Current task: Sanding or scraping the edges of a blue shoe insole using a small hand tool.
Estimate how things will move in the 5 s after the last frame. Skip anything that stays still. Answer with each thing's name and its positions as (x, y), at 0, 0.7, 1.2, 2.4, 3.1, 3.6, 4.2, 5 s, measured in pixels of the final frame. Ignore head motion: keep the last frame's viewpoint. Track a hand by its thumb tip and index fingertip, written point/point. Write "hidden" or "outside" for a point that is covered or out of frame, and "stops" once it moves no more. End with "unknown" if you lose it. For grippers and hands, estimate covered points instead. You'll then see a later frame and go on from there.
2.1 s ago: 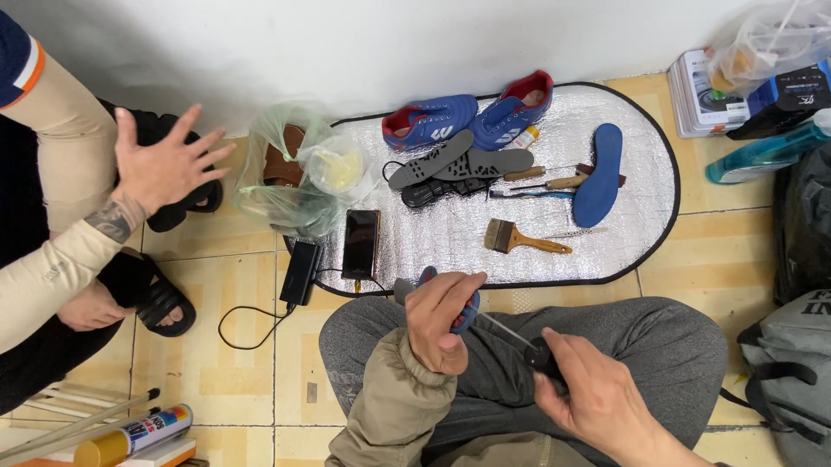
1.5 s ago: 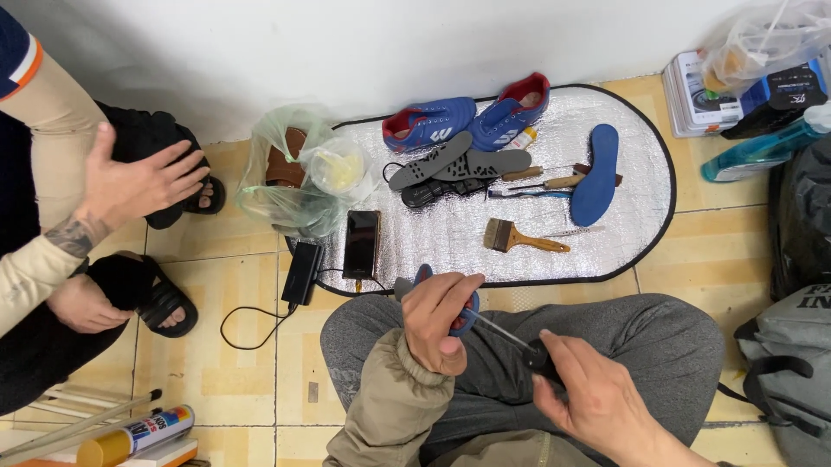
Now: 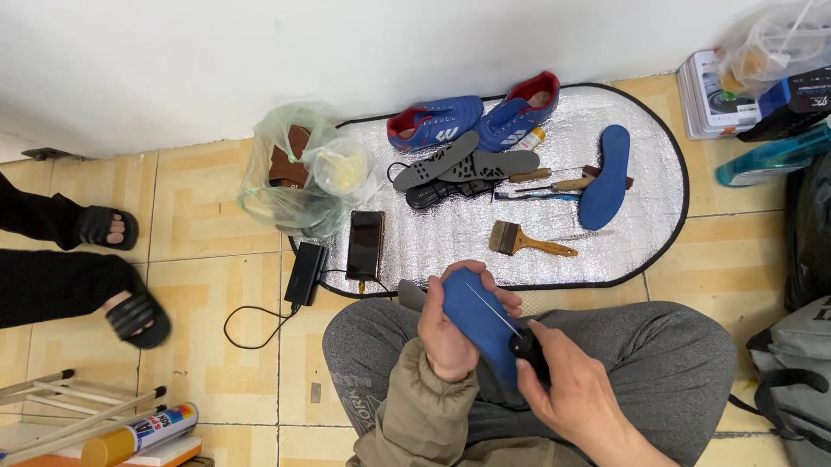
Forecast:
blue shoe insole: (483, 319) (481, 314) (484, 317) (488, 319) (487, 319) (484, 321) (496, 334) (520, 315)
black-handled tool with thin metal shaft: (523, 342) (509, 350) (512, 353) (525, 343) (525, 353) (522, 352) (599, 334) (621, 309)
left hand: (430, 279)/(477, 262) (422, 289)/(492, 276) (440, 280)/(501, 279) (443, 282)/(504, 279) (439, 282)/(499, 276) (438, 274)/(500, 267) (535, 409)/(525, 357) (492, 252)/(496, 254)
right hand: (526, 365)/(533, 324) (508, 373)/(518, 330) (514, 375)/(519, 332) (526, 363)/(538, 324) (528, 373)/(538, 334) (525, 375)/(534, 335) (595, 342)/(602, 317) (616, 328)/(624, 291)

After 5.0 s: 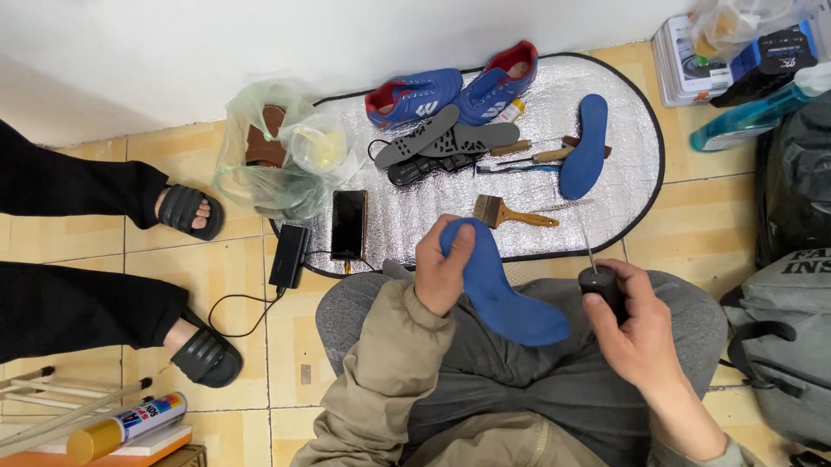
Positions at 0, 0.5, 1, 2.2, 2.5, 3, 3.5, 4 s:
blue shoe insole: (499, 293) (477, 216) (450, 171) (458, 185) stops
black-handled tool with thin metal shaft: (599, 283) (531, 211) (506, 212) (504, 203) (498, 207) stops
left hand: (469, 232)/(473, 233) (439, 161)/(466, 123) (390, 141)/(459, 113) (404, 149)/(470, 125) (403, 154)/(475, 129) (415, 151)/(478, 132) stops
right hand: (594, 302)/(601, 265) (530, 234)/(531, 187) (507, 233)/(508, 191) (508, 221)/(513, 180) (502, 227)/(504, 177) (494, 232)/(499, 189) (496, 230)/(500, 182) (495, 225)/(502, 179)

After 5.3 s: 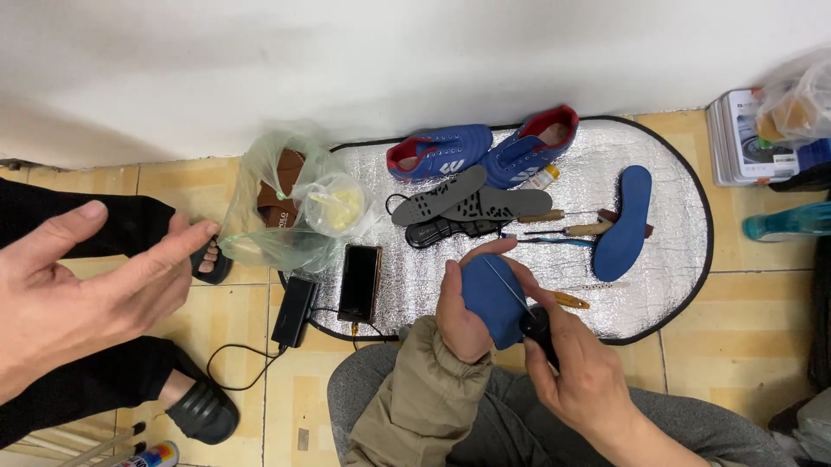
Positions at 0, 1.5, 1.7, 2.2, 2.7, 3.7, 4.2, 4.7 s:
blue shoe insole: (495, 298) (492, 293) (492, 295) (492, 292) (494, 295) (501, 309) (509, 306) (522, 300)
black-handled tool with thin metal shaft: (535, 323) (518, 335) (511, 341) (511, 339) (527, 325) (574, 309) stops
left hand: (448, 261)/(511, 240) (439, 270)/(495, 235) (444, 269)/(505, 237) (442, 271)/(497, 235) (442, 274)/(494, 234) (486, 274)/(505, 233) (486, 258)/(487, 252) (528, 287)/(506, 248)
right hand: (535, 343)/(545, 292) (517, 357)/(525, 317) (512, 364)/(520, 323) (510, 364)/(521, 319) (526, 345)/(537, 304) (550, 338)/(551, 287) (556, 333)/(569, 295) (563, 333)/(570, 293)

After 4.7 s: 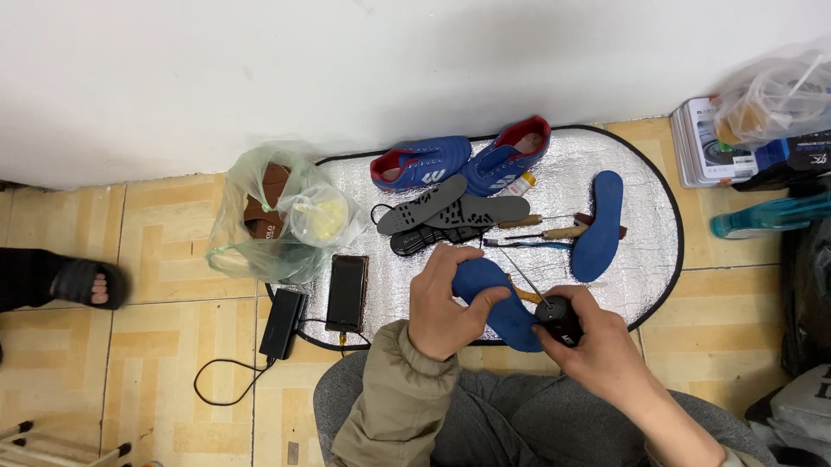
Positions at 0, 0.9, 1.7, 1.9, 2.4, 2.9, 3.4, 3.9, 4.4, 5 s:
blue shoe insole: (500, 305) (498, 303) (501, 300) (498, 302) (498, 304) (489, 327) (484, 338) (483, 337) (484, 335) (480, 329)
black-handled tool with thin metal shaft: (554, 314) (558, 315) (559, 313) (555, 313) (559, 322) (569, 318) (555, 328) (557, 325) (556, 325) (543, 334)
left hand: (505, 292)/(482, 255) (464, 263)/(457, 262) (473, 280)/(471, 272) (461, 282)/(467, 268) (469, 289)/(489, 250) (449, 276)/(492, 246) (444, 284)/(500, 248) (453, 286)/(501, 250) (452, 288)/(502, 250) (444, 288)/(497, 247)
right hand: (541, 336)/(547, 297) (547, 334)/(558, 294) (550, 331)/(561, 292) (545, 332)/(555, 294) (532, 337)/(541, 302) (575, 340)/(560, 294) (565, 354)/(555, 300) (565, 348)/(559, 298) (564, 346)/(558, 298) (552, 355)/(545, 302)

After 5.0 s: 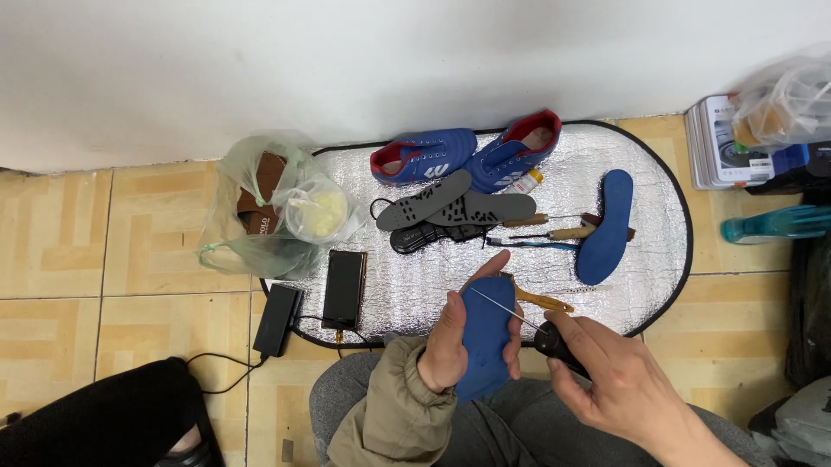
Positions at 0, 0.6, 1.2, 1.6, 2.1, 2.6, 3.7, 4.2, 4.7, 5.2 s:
blue shoe insole: (486, 335) (486, 332) (487, 332) (487, 332) (488, 336) (487, 337) (485, 336) (480, 342) (488, 302) (476, 307)
black-handled tool with thin metal shaft: (551, 340) (549, 339) (542, 344) (540, 348) (542, 350) (540, 351) (567, 331) (562, 323) (552, 338) (564, 339)
left hand: (449, 292)/(504, 249) (450, 298)/(497, 247) (453, 300)/(495, 248) (448, 305)/(495, 249) (444, 299)/(503, 251) (447, 295)/(507, 253) (449, 282)/(492, 244) (441, 274)/(493, 251) (473, 300)/(505, 261) (472, 327)/(488, 269)
right hand: (559, 361)/(553, 308) (557, 363)/(551, 311) (548, 368)/(544, 322) (546, 371)/(542, 324) (547, 372)/(545, 322) (548, 374)/(543, 322) (566, 349)/(572, 306) (565, 342)/(567, 298) (553, 359)/(553, 311) (571, 361)/(565, 309)

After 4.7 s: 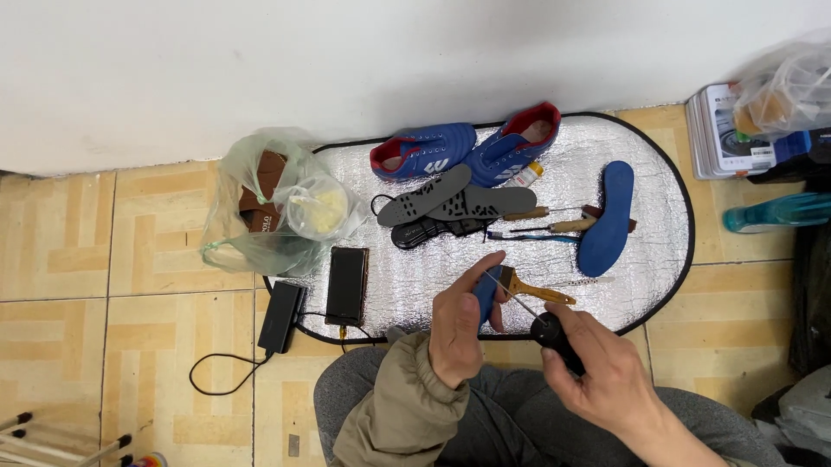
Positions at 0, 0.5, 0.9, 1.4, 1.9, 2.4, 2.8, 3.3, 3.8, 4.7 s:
blue shoe insole: (484, 296) (472, 301) (470, 304) (470, 301) (469, 306) (469, 307) (468, 306) stops
black-handled tool with thin metal shaft: (549, 331) (562, 331) (562, 343) (548, 355) (561, 340) (561, 343) (560, 343) (561, 341) (561, 337) (560, 348)
left hand: (470, 294)/(501, 255) (469, 321)/(484, 264) (476, 327)/(485, 268) (477, 325)/(479, 266) (477, 332)/(479, 269) (478, 331)/(477, 271) (480, 331)/(476, 271) (475, 324)/(469, 268) (471, 327)/(465, 268) (481, 324)/(467, 268)
right hand: (551, 352)/(550, 304) (569, 353)/(562, 301) (574, 366)/(562, 318) (557, 380)/(545, 331) (571, 361)/(559, 313) (570, 368)/(559, 317) (569, 369)/(557, 317) (571, 365)/(559, 315) (571, 359)/(558, 311) (572, 372)/(560, 324)

